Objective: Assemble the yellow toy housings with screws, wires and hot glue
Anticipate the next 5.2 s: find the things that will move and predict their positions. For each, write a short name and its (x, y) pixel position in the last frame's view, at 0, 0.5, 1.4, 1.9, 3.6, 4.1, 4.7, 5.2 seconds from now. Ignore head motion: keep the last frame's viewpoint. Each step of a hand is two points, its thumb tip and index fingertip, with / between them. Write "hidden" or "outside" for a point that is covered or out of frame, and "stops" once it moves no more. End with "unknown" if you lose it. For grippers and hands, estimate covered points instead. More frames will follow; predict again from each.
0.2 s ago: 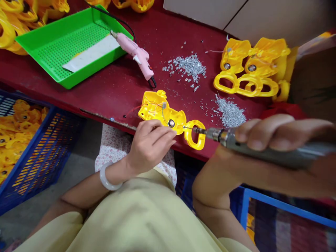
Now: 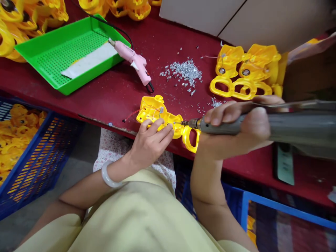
yellow toy housing with wires: (170, 122) (168, 120) (169, 120) (175, 121) stops
gray electric screwdriver: hidden (232, 110) hidden hidden hidden hidden hidden (244, 136)
left hand: (169, 139)/(177, 136) (168, 138)/(176, 138) (169, 137)/(176, 137) (177, 99)/(179, 98) (176, 153)/(170, 152) (177, 152)/(172, 150) (173, 130)/(183, 115) (174, 131)/(183, 116)
right hand: (258, 108)/(257, 110) (237, 103)/(239, 102) (216, 95)/(223, 94) (303, 176)/(313, 139) unknown

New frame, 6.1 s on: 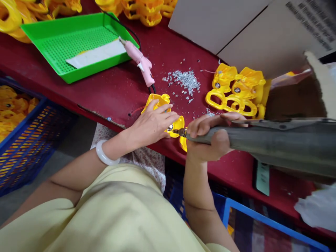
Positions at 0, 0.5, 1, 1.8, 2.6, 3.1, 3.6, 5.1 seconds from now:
yellow toy housing with wires: (173, 124) (170, 132) (168, 130) (164, 129) (163, 128) (165, 129) (168, 130) (166, 124)
gray electric screwdriver: hidden (295, 194) (285, 191) (285, 191) (285, 191) (294, 196) (299, 199) hidden
left hand: (169, 133)/(178, 120) (166, 129)/(171, 114) (162, 118)/(160, 119) (153, 116)/(158, 111) (159, 115)/(163, 111) (159, 113)/(162, 115) (165, 115)/(168, 115) (185, 150)/(185, 149)
right hand: (220, 133)/(224, 125) (282, 173)/(300, 172) unknown

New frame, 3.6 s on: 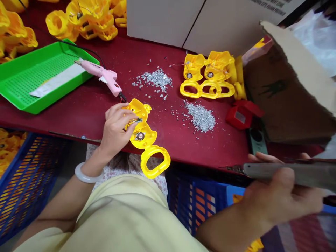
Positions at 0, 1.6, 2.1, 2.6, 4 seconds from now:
yellow toy housing with wires: (143, 135) (132, 131) (132, 131) (141, 137) (137, 134)
gray electric screwdriver: (289, 174) hidden hidden (220, 131) (185, 102)
left hand: (135, 121)/(139, 120) (153, 153)/(153, 152) (148, 151)/(151, 151) (135, 123)/(139, 120) (127, 118)/(128, 124)

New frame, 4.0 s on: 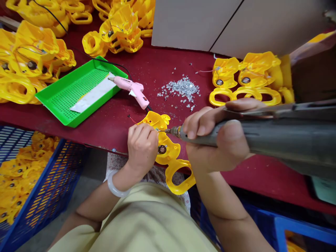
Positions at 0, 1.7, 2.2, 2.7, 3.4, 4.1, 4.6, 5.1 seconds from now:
yellow toy housing with wires: (165, 148) (168, 142) (165, 141) (165, 140) (178, 143) (180, 145) (180, 141) (178, 144)
gray electric screwdriver: (262, 137) hidden outside outside stops
right hand: (230, 121)/(235, 110) (253, 123)/(269, 112) outside (226, 192)/(229, 180) (191, 161)/(197, 150) (178, 148)/(176, 140) (159, 164)/(161, 160) (181, 160)/(180, 157)

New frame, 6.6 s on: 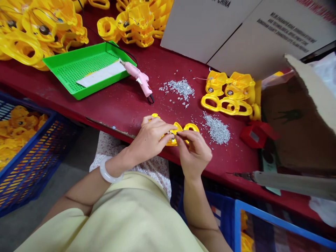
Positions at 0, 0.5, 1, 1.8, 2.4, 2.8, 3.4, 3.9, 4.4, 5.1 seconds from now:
left hand: (173, 134)/(176, 133) (173, 130)/(170, 134) (171, 135)/(170, 135) (167, 139)/(169, 141) (168, 139)/(168, 141) (168, 139)/(168, 141) (168, 136)/(167, 138) (171, 137)/(169, 140) (170, 136)/(169, 138) (169, 138)/(166, 141)
right hand: (177, 138)/(178, 134) (179, 135)/(177, 130) (183, 131)/(183, 132) (186, 136)/(186, 140) (188, 139)/(187, 135) (189, 144)/(182, 138) (176, 144)/(177, 141) (180, 140)/(177, 139) (180, 143)/(181, 141) (180, 149)/(178, 145)

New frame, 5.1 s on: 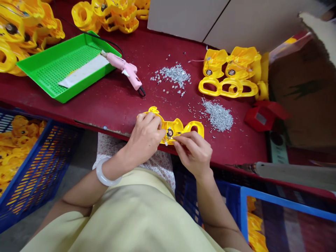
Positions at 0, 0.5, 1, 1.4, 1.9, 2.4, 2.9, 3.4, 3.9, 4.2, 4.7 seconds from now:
yellow toy housing with wires: (172, 130) (171, 129) (171, 129) (168, 130) (176, 121) (135, 125) (128, 126) (130, 124) (130, 122) (121, 125) (64, 124)
pink hot glue gun: (125, 68) (125, 68) (125, 68) (125, 68) (125, 68) (125, 68) (125, 68) (125, 68) (125, 68) (125, 68) (132, 60)
left hand: (163, 133)/(160, 136) (162, 133)/(161, 136) (162, 135)/(161, 137) (148, 117)/(159, 114) (146, 124)/(147, 122) (156, 139)/(156, 136) (158, 130)/(157, 133) (162, 133)/(161, 135) (157, 125)/(162, 126) (146, 121)/(151, 126) (92, 108)/(97, 110)
right hand: (176, 143)/(173, 139) (178, 144)/(175, 142) (173, 141)/(171, 140) (178, 140)/(174, 140) (175, 150)/(175, 142) (162, 130)/(153, 128) (163, 135)/(160, 132) (169, 128)/(169, 135) (173, 115)/(172, 119) (143, 80)/(147, 85) (126, 78)/(133, 76)

